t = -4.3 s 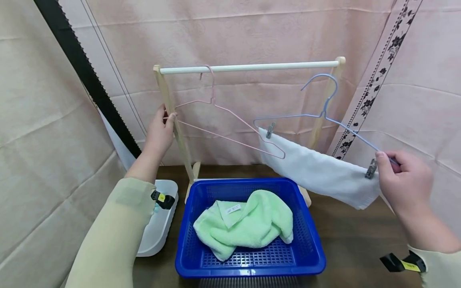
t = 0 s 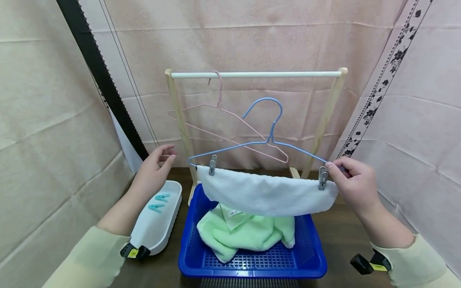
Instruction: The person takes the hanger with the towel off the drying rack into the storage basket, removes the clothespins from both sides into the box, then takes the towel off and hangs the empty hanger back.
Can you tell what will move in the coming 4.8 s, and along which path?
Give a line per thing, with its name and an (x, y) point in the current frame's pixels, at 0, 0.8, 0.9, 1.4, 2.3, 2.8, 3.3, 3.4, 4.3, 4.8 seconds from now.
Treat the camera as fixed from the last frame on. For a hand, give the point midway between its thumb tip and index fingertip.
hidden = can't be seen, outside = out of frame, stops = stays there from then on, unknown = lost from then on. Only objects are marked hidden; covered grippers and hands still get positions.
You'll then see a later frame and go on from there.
blue wire hanger: (270, 140) (268, 140) (267, 140) (262, 140) (261, 140) (262, 138) (260, 140) (259, 140) (262, 137) (263, 138)
gray clothespin: (212, 166) (212, 164) (210, 165) (206, 164) (204, 166) (202, 170) (201, 173) stops
gray clothespin: (323, 178) (320, 178) (318, 177) (313, 177) stops
left hand: (173, 150) (181, 162) (184, 163) (196, 165) (203, 167) (202, 172) (202, 175) (202, 175) (199, 174) (197, 174)
right hand: (327, 169) (325, 169) (323, 168) (318, 168) stops

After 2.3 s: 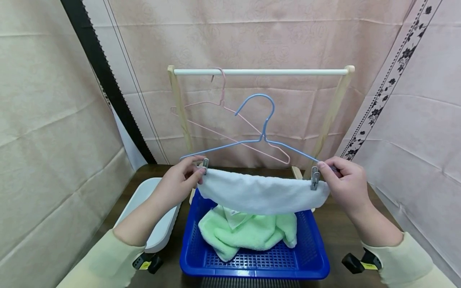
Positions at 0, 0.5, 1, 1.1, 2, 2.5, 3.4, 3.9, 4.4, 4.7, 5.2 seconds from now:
gray clothespin: (205, 165) (203, 168) (201, 171) (201, 172) (198, 170) (199, 172) (197, 167) (196, 166) (188, 167) (178, 169) (166, 175)
left hand: (204, 165) (203, 170) (203, 173) (203, 174) (199, 173) (198, 173) (193, 165) (191, 165) (186, 168) (178, 168) (169, 176)

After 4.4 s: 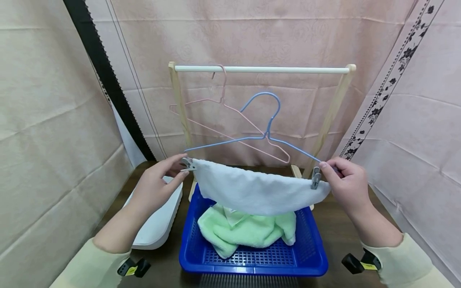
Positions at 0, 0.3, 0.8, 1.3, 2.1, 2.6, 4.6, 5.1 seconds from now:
gray clothespin: (188, 164) (178, 166) (166, 172) (157, 184) (157, 198) hidden hidden (151, 212)
left hand: (185, 165) (177, 165) (169, 173) (162, 185) (155, 204) (154, 207) unknown

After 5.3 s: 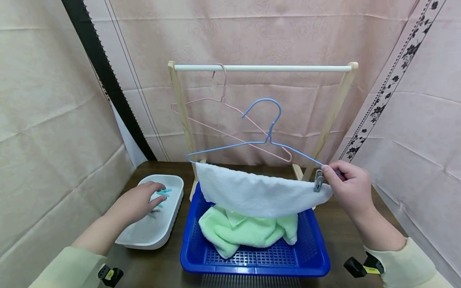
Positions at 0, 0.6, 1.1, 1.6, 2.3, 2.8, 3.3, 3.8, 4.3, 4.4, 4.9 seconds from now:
blue wire hanger: (269, 139) (268, 139) (266, 140) (263, 141) (262, 142) stops
white towel: (262, 195) (262, 196) (261, 196) (262, 197) (224, 184) (228, 185) (232, 186) stops
gray clothespin: (318, 181) (318, 181) (317, 181) (314, 180) (313, 181) (313, 182) (313, 178) (315, 179) (314, 181) (314, 181) (311, 186)
left hand: (165, 194) (184, 190) (211, 192) (246, 189) (286, 183) (303, 180) (313, 183) (315, 183) (314, 185) (314, 185) (311, 184)

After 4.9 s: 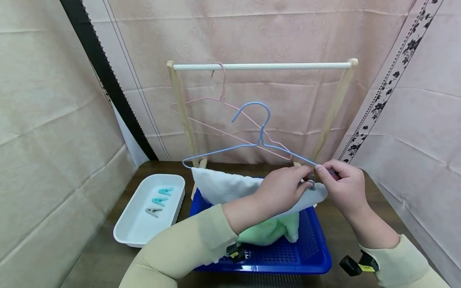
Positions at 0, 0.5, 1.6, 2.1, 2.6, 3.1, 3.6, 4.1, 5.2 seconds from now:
white towel: (234, 188) (234, 188) (234, 181) (230, 181) (271, 199) (262, 195) stops
gray clothespin: (310, 184) (311, 183) (309, 173) (300, 175) (271, 170) (238, 169) (207, 170) (177, 179) hidden
left hand: (310, 182) (310, 181) (308, 173) (301, 174) (273, 169) (239, 168) (209, 170) (181, 181) (154, 217)

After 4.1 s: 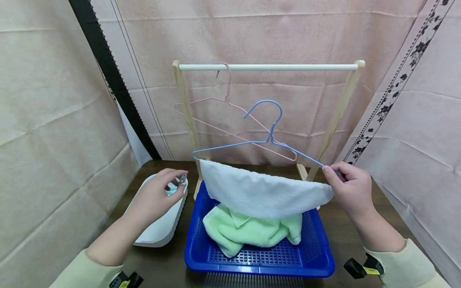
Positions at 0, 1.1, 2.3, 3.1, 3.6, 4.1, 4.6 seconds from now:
gray clothespin: (181, 179) hidden (155, 223) (150, 226) stops
left hand: (185, 180) (157, 216) (151, 226) (152, 220) (160, 200) (169, 194) (188, 179)

